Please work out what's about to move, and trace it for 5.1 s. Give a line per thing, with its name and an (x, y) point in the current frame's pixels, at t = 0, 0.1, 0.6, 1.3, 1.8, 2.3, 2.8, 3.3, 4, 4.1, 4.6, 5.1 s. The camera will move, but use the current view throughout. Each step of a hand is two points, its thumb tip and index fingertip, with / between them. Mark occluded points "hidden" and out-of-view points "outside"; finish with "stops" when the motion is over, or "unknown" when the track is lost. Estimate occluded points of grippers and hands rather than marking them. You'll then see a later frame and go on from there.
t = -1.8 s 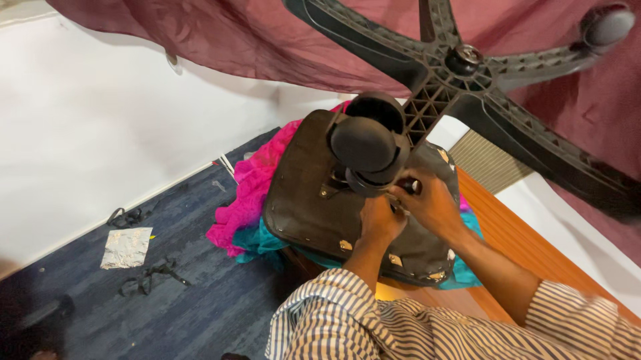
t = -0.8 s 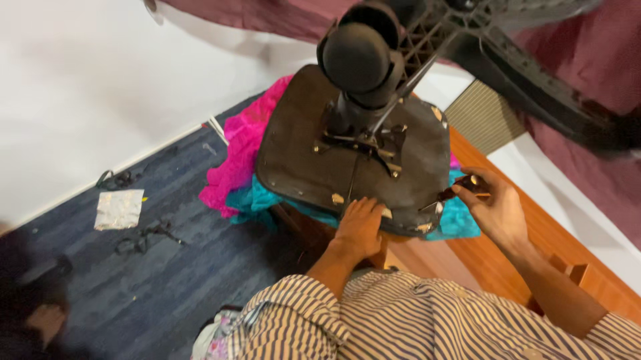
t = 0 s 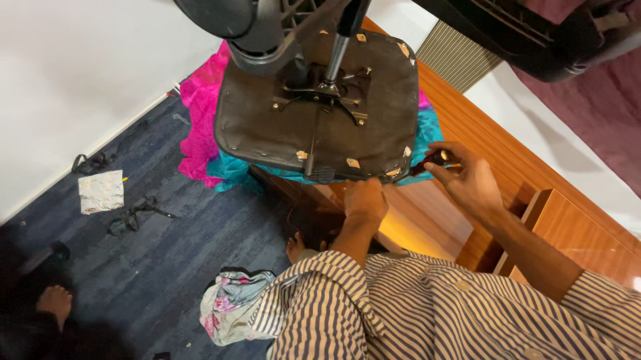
dark-handled screwdriver: (429, 162) (428, 160) (435, 152) (428, 152) (438, 149) (442, 147) (438, 154) (441, 147) (443, 148) (439, 151) (432, 153) (432, 151)
left hand: (385, 193)/(380, 188) (387, 184)/(378, 188) (359, 196)/(351, 160) (363, 160)/(357, 165) (440, 163)/(425, 140) (431, 157)/(428, 149) (434, 158)/(431, 139) (441, 150)/(442, 137) (438, 154)/(440, 139) (439, 152)/(447, 135) (443, 158)/(437, 145) (435, 163)/(428, 148)
right hand: (427, 167)/(431, 146) (428, 166)/(430, 146) (435, 156)/(437, 137) (428, 148)/(438, 140) (435, 140)/(439, 138) (435, 140)/(435, 133) (442, 162)/(431, 144) (440, 146)/(436, 133) (444, 151)/(437, 136) (442, 150)/(438, 141) (431, 141)/(442, 144) (446, 155)/(429, 141)

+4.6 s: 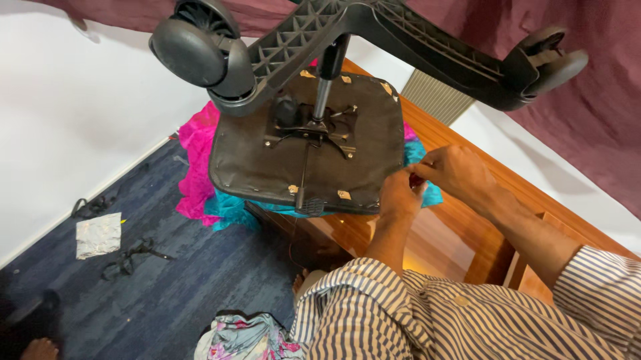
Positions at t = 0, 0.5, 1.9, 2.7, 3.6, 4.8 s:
right hand: (412, 169)/(424, 171) (426, 182)/(410, 169) (410, 170)/(424, 174) (422, 176)/(415, 165) (427, 175)/(424, 164) (434, 174)/(421, 161)

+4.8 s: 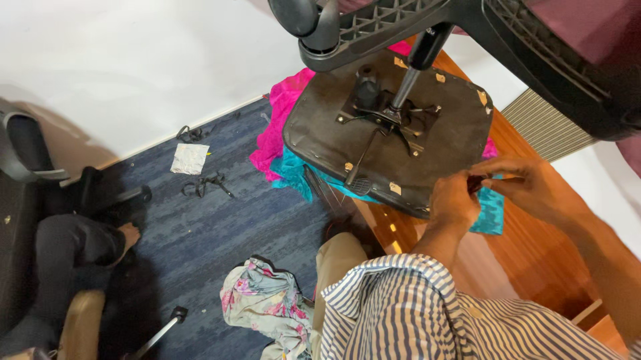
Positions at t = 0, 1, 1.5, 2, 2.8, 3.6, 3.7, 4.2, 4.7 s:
left hand: (476, 191)/(474, 176) (480, 193)/(481, 178) (476, 194)/(480, 182) (494, 198)/(486, 182) (487, 195)/(482, 175) (483, 194)/(475, 177) (481, 193)/(477, 177) (486, 190)/(482, 174) (489, 194)/(478, 180)
right hand: (487, 184)/(477, 168) (481, 180)/(500, 182) (481, 182)/(494, 181) (489, 189)/(490, 171) (494, 188)/(476, 173) (490, 191)/(470, 177) (485, 188)/(470, 176) (481, 179)/(479, 170) (483, 178)/(490, 171)

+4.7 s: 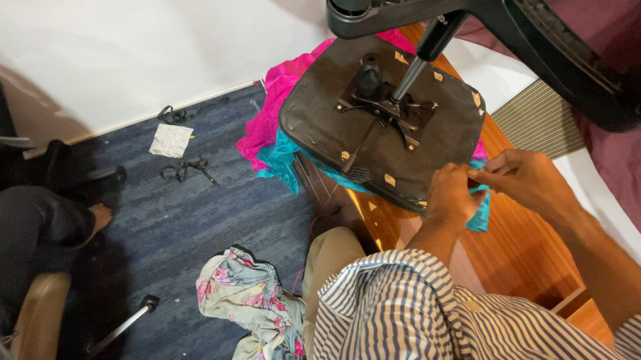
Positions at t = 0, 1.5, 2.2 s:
left hand: (481, 195)/(471, 181) (469, 185)/(465, 176) (468, 188)/(462, 180)

